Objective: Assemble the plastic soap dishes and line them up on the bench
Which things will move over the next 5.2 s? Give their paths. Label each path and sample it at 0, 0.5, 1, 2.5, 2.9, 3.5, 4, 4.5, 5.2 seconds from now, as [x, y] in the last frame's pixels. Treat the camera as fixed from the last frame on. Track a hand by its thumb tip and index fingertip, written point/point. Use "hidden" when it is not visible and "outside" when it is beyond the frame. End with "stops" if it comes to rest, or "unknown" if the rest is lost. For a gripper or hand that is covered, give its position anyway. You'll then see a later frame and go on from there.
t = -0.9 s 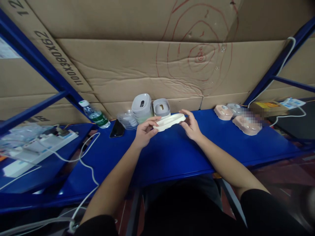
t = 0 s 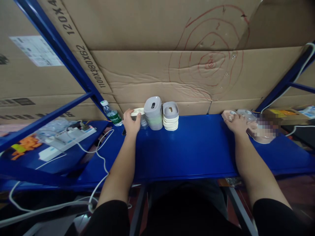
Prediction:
cream soap dish base: [138, 111] [137, 112] [135, 105] [171, 111] stops
gray slotted soap dish insert: [170, 109] [170, 109] [170, 109] [187, 99] [156, 96] [152, 101] stops
clear soap dish lid: [230, 115] [226, 116] [227, 117] [227, 117] [227, 117] [227, 117] [227, 117] [218, 117] [205, 124]
pink slotted soap dish insert: [229, 118] [225, 119] [227, 119] [227, 119] [227, 119] [227, 119] [227, 119] [218, 119] [204, 126]
left hand: [138, 114]/[133, 111] [139, 115]/[134, 111] [137, 113]/[131, 112] [170, 117]/[168, 112] [153, 114]/[142, 107] [153, 114]/[142, 106] [152, 114]/[141, 105] [142, 113]/[139, 106] [155, 122]/[153, 117]
right hand: [224, 119]/[232, 115] [220, 119]/[227, 114] [197, 118]/[200, 109] [189, 113]/[189, 110] [160, 108]/[159, 106] [154, 111]/[153, 104] [204, 115]/[209, 106] [215, 118]/[218, 117] [202, 123]/[204, 117]

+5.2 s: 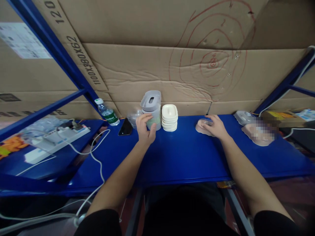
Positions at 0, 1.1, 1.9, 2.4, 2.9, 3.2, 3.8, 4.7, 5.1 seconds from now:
clear soap dish lid: [205, 125] [182, 136] [189, 130] [191, 128] [118, 100] [130, 110] [134, 117] [135, 114] [135, 114]
pink slotted soap dish insert: [205, 128] [183, 145] [184, 145] [183, 145] [183, 145] [183, 145] [183, 145] [182, 140] [182, 135]
left hand: [155, 124]/[153, 117] [171, 129]/[175, 126] [180, 146]/[181, 136] [178, 142]/[173, 134] [123, 111]/[118, 111] [132, 113]/[124, 111] [134, 115]/[127, 111] [177, 153]/[181, 129] [177, 144]/[177, 124]
right hand: [202, 125]/[204, 118] [184, 148]/[180, 130] [200, 122]/[198, 123] [208, 118]/[195, 120] [192, 127]/[190, 123] [190, 130]/[188, 125] [186, 146]/[182, 130] [184, 152]/[179, 130] [184, 146]/[183, 126]

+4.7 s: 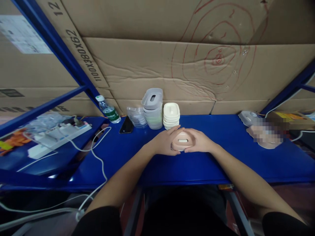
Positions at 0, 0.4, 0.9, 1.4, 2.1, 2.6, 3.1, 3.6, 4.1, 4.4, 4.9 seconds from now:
pink slotted soap dish insert: [183, 140] [183, 135] [186, 135] [189, 134] [188, 132] [178, 130] [175, 104] [175, 96] [167, 106] [178, 98] [162, 103]
left hand: [178, 153]/[183, 128] [178, 144]/[179, 124] [174, 133]/[178, 124] [178, 135]/[179, 125] [179, 133]/[180, 125] [165, 118]/[169, 125] [184, 156]/[184, 138] [180, 155]/[183, 137] [173, 157]/[180, 140] [175, 159]/[179, 133] [185, 160]/[183, 133]
right hand: [185, 153]/[181, 129] [185, 146]/[184, 125] [195, 136]/[187, 128] [199, 126]/[189, 128] [202, 123]/[188, 125] [187, 144]/[185, 134] [179, 116]/[180, 114] [178, 112]/[180, 110] [173, 124]/[173, 121] [184, 108]/[185, 111] [171, 110]/[175, 114]

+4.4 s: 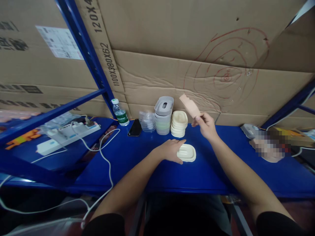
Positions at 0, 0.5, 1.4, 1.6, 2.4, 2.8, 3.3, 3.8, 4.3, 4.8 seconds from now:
pink slotted soap dish insert: [190, 107] [177, 111] [164, 103] stops
cream soap dish base: [186, 153] [188, 153] [187, 153] [187, 153] [197, 122] [191, 110] [183, 116] [181, 116] stops
left hand: [182, 165]/[186, 140] [193, 166]/[190, 140] [191, 163]/[189, 142] [190, 164]/[189, 142] [185, 138]/[187, 129] [187, 143]/[186, 133] [188, 145]/[187, 135] stops
right hand: [196, 117]/[196, 119] [188, 118]/[188, 121] [162, 113]/[167, 108] [164, 112]/[167, 105] [210, 116]/[207, 119] [196, 108]/[199, 113] [188, 117]/[187, 120] [184, 123]/[187, 127] [184, 126]/[186, 128] [190, 126]/[192, 128]

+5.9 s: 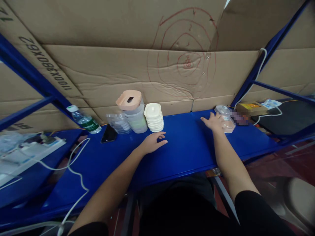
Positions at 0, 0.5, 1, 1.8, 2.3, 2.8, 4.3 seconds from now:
clear soap dish lid: [226, 122] [190, 122] [169, 137] [177, 121] [173, 126] [178, 126] [113, 118]
pink slotted soap dish insert: [227, 126] [190, 126] [169, 141] [171, 139] stops
left hand: [167, 141]/[166, 134] [167, 142]/[166, 134] [169, 150]/[166, 129] [171, 141]/[167, 129] [169, 141]/[174, 141] [170, 144]/[169, 135] [119, 121]/[111, 114]
right hand: [202, 118]/[211, 113] [185, 128]/[193, 115] [174, 149]/[168, 125] [178, 132]/[184, 110] [176, 139]/[181, 112] [177, 141]/[184, 111] [173, 149]/[167, 132]

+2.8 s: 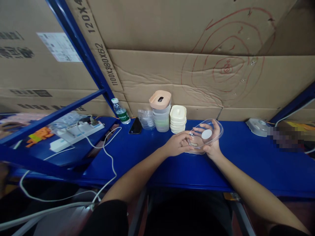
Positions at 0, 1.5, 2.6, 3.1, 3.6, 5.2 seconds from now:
clear soap dish lid: [207, 134] [145, 114] [145, 111] stops
pink slotted soap dish insert: [195, 145] [192, 145] [191, 141] [193, 137] [196, 140] hidden
left hand: [194, 151]/[193, 141] [149, 117]/[144, 110] [185, 157]/[187, 130] [184, 144]/[185, 127] [186, 143]/[185, 125] unknown
right hand: [204, 150]/[213, 119] [193, 156]/[189, 137] [192, 152]/[190, 135] [196, 146]/[194, 131] [206, 132]/[192, 139] [198, 164]/[189, 147]

